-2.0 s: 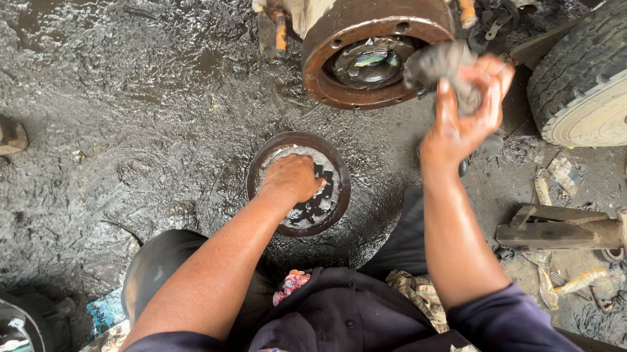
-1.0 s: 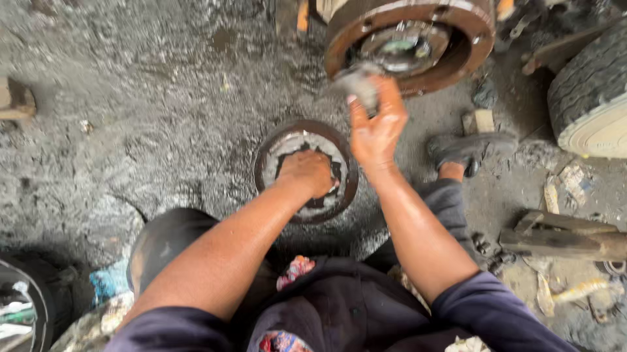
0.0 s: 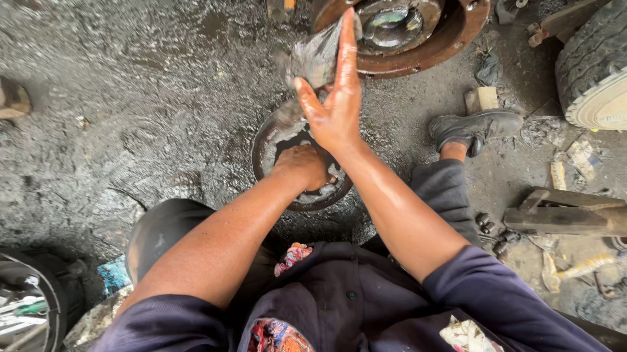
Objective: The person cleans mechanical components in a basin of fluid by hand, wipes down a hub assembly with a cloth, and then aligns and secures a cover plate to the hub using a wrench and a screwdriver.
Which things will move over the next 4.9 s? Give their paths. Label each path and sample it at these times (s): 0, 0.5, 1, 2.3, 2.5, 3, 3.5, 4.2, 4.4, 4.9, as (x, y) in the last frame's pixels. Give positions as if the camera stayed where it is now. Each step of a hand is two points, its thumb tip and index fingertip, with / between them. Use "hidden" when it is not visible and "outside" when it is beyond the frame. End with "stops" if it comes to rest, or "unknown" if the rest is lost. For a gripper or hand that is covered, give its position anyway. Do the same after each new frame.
grey cloth rag: (313, 61) (344, 64) (396, 79) (328, 129) (344, 154) (374, 106) (423, 41) (342, 72) (300, 70) (333, 168)
left hand: (336, 180)/(315, 163) (335, 185)/(319, 165) (333, 182)/(318, 166) (317, 90)/(305, 98) (308, 129)/(294, 111) (362, 115)/(371, 96) (401, 19)/outside (412, 114)/(385, 46) (349, 103)/(348, 53) (336, 131)/(350, 123)
right hand: (294, 78)/(350, 24) (350, 96)/(362, 49) (425, 97)/(414, 59) (366, 153)/(363, 154) (369, 141)/(365, 139) (374, 168)/(386, 146) (333, 194)/(333, 176) (325, 197)/(321, 189) (328, 199)/(323, 193) (342, 156)/(327, 140)

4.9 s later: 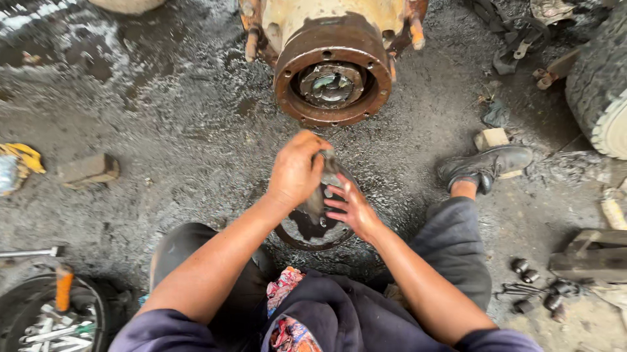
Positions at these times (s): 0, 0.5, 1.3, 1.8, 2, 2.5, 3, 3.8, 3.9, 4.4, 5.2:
grey cloth rag: (321, 181) (313, 130) (321, 109) (306, 113) (302, 118) (303, 112) (293, 150) (301, 171) (301, 173) (300, 172) hidden
left hand: (319, 156)/(326, 149) (337, 165)/(323, 165) (336, 202)/(320, 195) (337, 205)/(324, 193) (338, 203)/(324, 192) (318, 151)/(318, 131) (319, 170)/(314, 164) (290, 176)/(281, 174) (293, 181)/(279, 181) (297, 181)/(280, 184) (335, 221)/(337, 216)
right hand: (346, 187)/(337, 179) (343, 150)/(340, 140) (346, 139)/(350, 117) (335, 149)/(331, 130) (343, 148)/(344, 142) (330, 126)/(325, 123) (337, 176)/(332, 175) (310, 221)/(309, 207) (319, 227)/(310, 217) (328, 235)/(325, 224) (347, 208)/(346, 206)

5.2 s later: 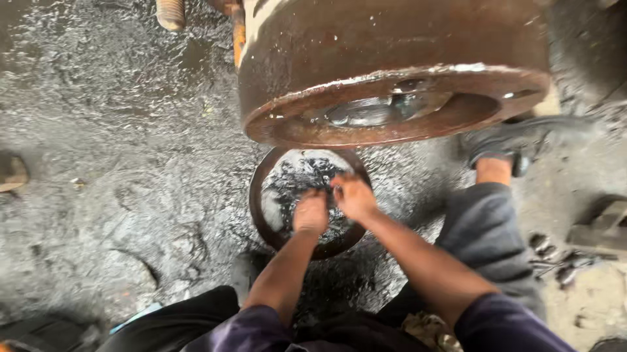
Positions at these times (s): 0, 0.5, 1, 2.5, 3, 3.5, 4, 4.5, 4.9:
small metal pin: hidden hidden hidden (329, 203) (345, 207) (339, 190) (395, 121) (421, 106) (418, 97)
left hand: (320, 203)/(322, 195) (301, 211)/(306, 199) (299, 221)/(311, 211) (324, 202)/(317, 199) (341, 202)/(338, 199) (323, 175)/(318, 194) (330, 183)/(318, 199) (330, 190)/(322, 199) (334, 192)/(325, 199)
right hand: (337, 189)/(335, 185) (338, 214)/(321, 204) (330, 195)/(319, 181) (344, 225)/(339, 210) (346, 213)/(343, 201) (348, 197)/(350, 187) (403, 154)/(371, 134) (432, 126)/(402, 115) (417, 107)/(406, 125)

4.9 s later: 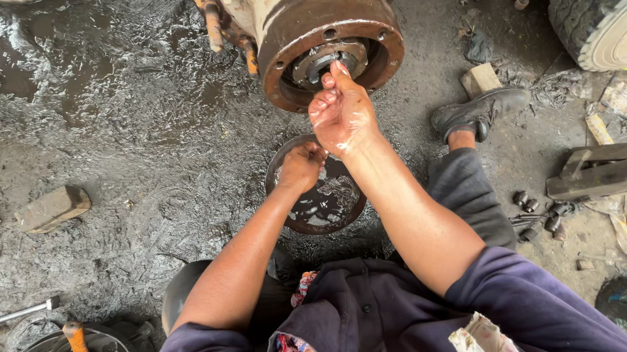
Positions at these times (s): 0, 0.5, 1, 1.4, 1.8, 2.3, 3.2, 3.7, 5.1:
left hand: (326, 150)/(322, 159) (318, 146)/(322, 146) (297, 96)/(307, 93) (315, 89)/(320, 85) (323, 91)/(329, 77) (323, 91)/(327, 83) (340, 107)/(332, 100) (332, 98)/(335, 95) (368, 70)/(364, 35)
right hand: (339, 64)/(338, 74) (344, 77)/(334, 68) (375, 85)/(334, 65) (333, 107)/(329, 76) (349, 80)/(347, 41) (346, 88)/(360, 42) (344, 126)/(348, 99) (333, 110)/(333, 90) (372, 37)/(371, 40)

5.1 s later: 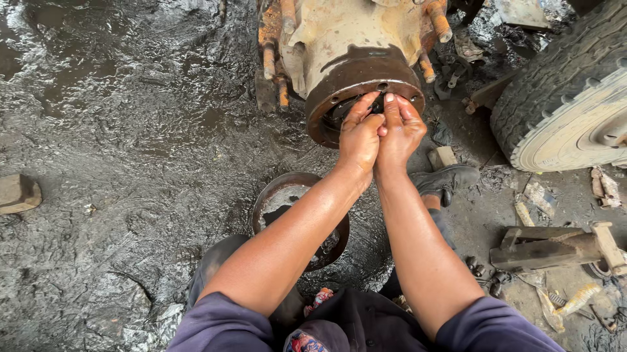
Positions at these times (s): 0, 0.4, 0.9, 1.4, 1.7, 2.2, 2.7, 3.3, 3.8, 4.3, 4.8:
left hand: (383, 119)/(381, 96) (359, 117)/(353, 98) (374, 121)/(373, 92) (383, 118)/(384, 93) (385, 117)/(385, 92) (380, 113)/(376, 92) (379, 109)/(374, 88) (375, 108)/(368, 82) (369, 114)/(362, 95) (55, 311)/(54, 305) outside
right hand: (388, 98)/(387, 100) (388, 97)/(387, 96) (392, 101)/(392, 102) (390, 99)/(393, 96) (387, 100)/(392, 93) (387, 102)/(386, 92) (387, 104)/(385, 91) (381, 111)/(383, 89) (359, 128)/(355, 113) (360, 152)/(352, 144) (332, 163)/(328, 160)

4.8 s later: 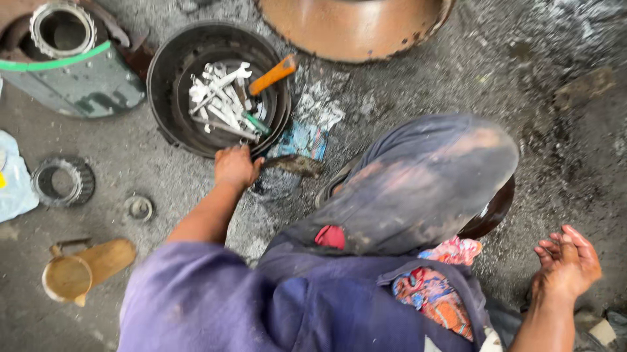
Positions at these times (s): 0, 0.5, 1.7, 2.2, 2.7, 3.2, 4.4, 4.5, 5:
black round tool tub: (219, 90) (232, 109) (227, 112) stops
bunch of steel wrenches: (219, 98) (219, 98) (219, 98) (228, 112) (220, 109) (229, 107) (233, 106) (235, 104) (229, 108)
left hand: (263, 159)/(246, 153) (278, 171)/(266, 165) (232, 141)/(227, 141) (223, 135)/(217, 108) (238, 137)/(229, 128) (234, 107)/(232, 115) (237, 123)/(229, 122) (239, 117)/(229, 112) (227, 121)/(218, 124)
right hand: (565, 240)/(566, 235) (557, 230)/(557, 226) (519, 226)/(519, 221) (511, 224)/(511, 218) (499, 222)/(497, 214) (501, 219)/(498, 212) (485, 220)/(484, 214) (486, 220)/(484, 214) (481, 218)/(477, 213)

